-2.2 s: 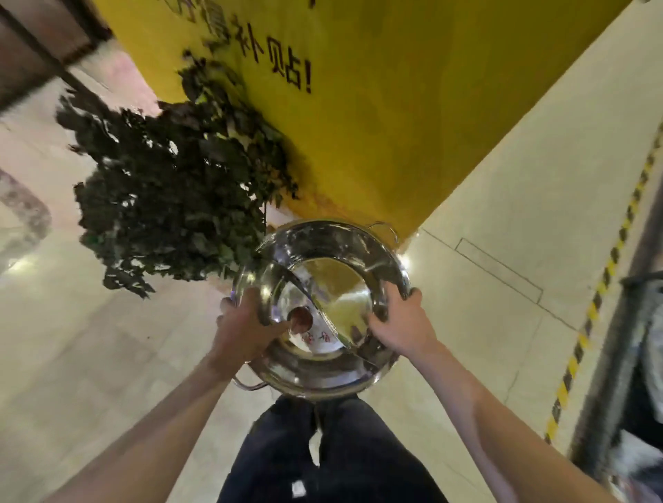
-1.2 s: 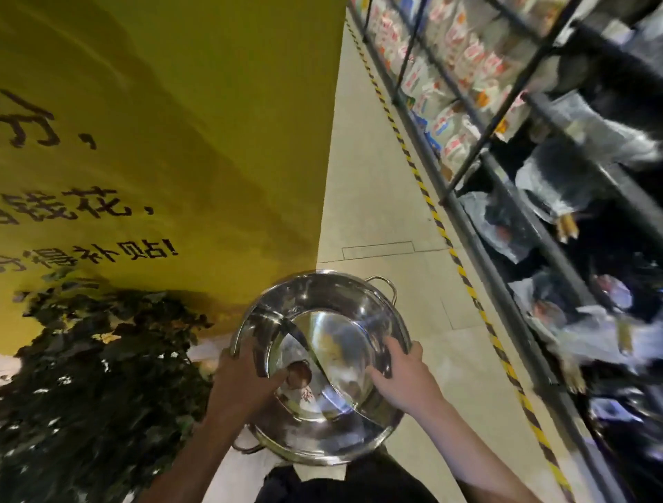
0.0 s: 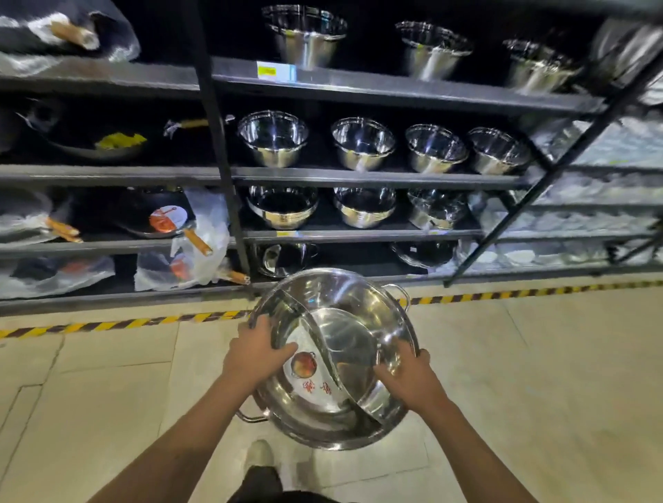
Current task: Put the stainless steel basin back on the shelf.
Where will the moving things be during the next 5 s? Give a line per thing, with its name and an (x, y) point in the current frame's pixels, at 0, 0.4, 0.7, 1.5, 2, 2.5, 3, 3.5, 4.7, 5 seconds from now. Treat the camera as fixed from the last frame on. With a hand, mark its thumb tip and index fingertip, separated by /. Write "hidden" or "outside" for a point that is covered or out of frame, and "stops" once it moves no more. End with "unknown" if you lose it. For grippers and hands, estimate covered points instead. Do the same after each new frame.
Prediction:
divided stainless steel basin with label: (333, 358) (357, 319) (380, 301) (368, 300) (350, 280) (353, 268) (353, 260) stops
left hand: (298, 345)/(272, 329) (329, 291)/(310, 278) (362, 273)/(342, 266) (351, 282)/(335, 278) (338, 273)/(326, 269) (339, 283)/(334, 281) (347, 277)/(341, 273) (315, 286)/(308, 282) (268, 294)/(270, 270) (267, 291)/(269, 268)
right hand: (375, 368)/(391, 347) (394, 325)/(408, 313) (422, 295)/(430, 288) (397, 290)/(398, 287) (374, 273)/(377, 273) (371, 288)/(375, 282) (373, 275)/(374, 268) (357, 290)/(355, 284) (302, 278)/(296, 264) (306, 282)/(294, 268)

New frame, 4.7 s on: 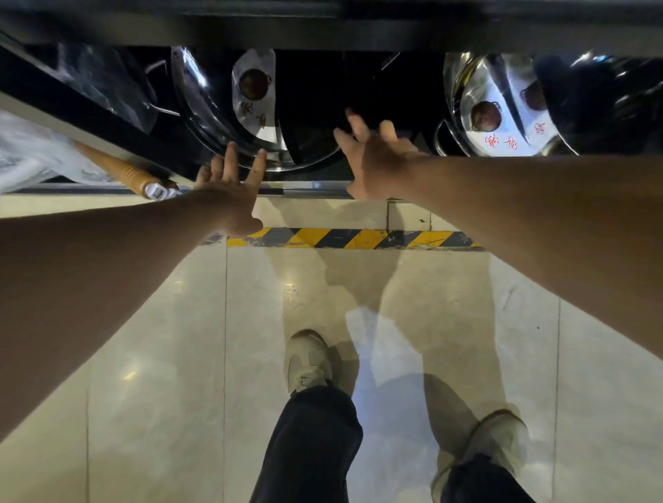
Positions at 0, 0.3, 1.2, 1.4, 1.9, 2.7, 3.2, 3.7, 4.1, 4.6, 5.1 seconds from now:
divided stainless steel basin with label: (549, 106) (549, 106) (546, 115) (549, 119) (568, 115) (615, 137) stops
second divided stainless steel basin: (271, 104) (285, 101) (351, 114) (351, 114) (351, 114) (351, 114) (351, 114) hidden hidden hidden hidden
left hand: (257, 223)/(259, 146) (251, 214)/(257, 139) (509, 238)/(533, 178) (487, 198)/(488, 141) (473, 203)/(507, 144) outside unknown
right hand: (358, 185)/(344, 130) (370, 199)/(337, 142) (616, 210)/(611, 153) (599, 230)/(594, 167) (595, 227)/(602, 160) outside unknown

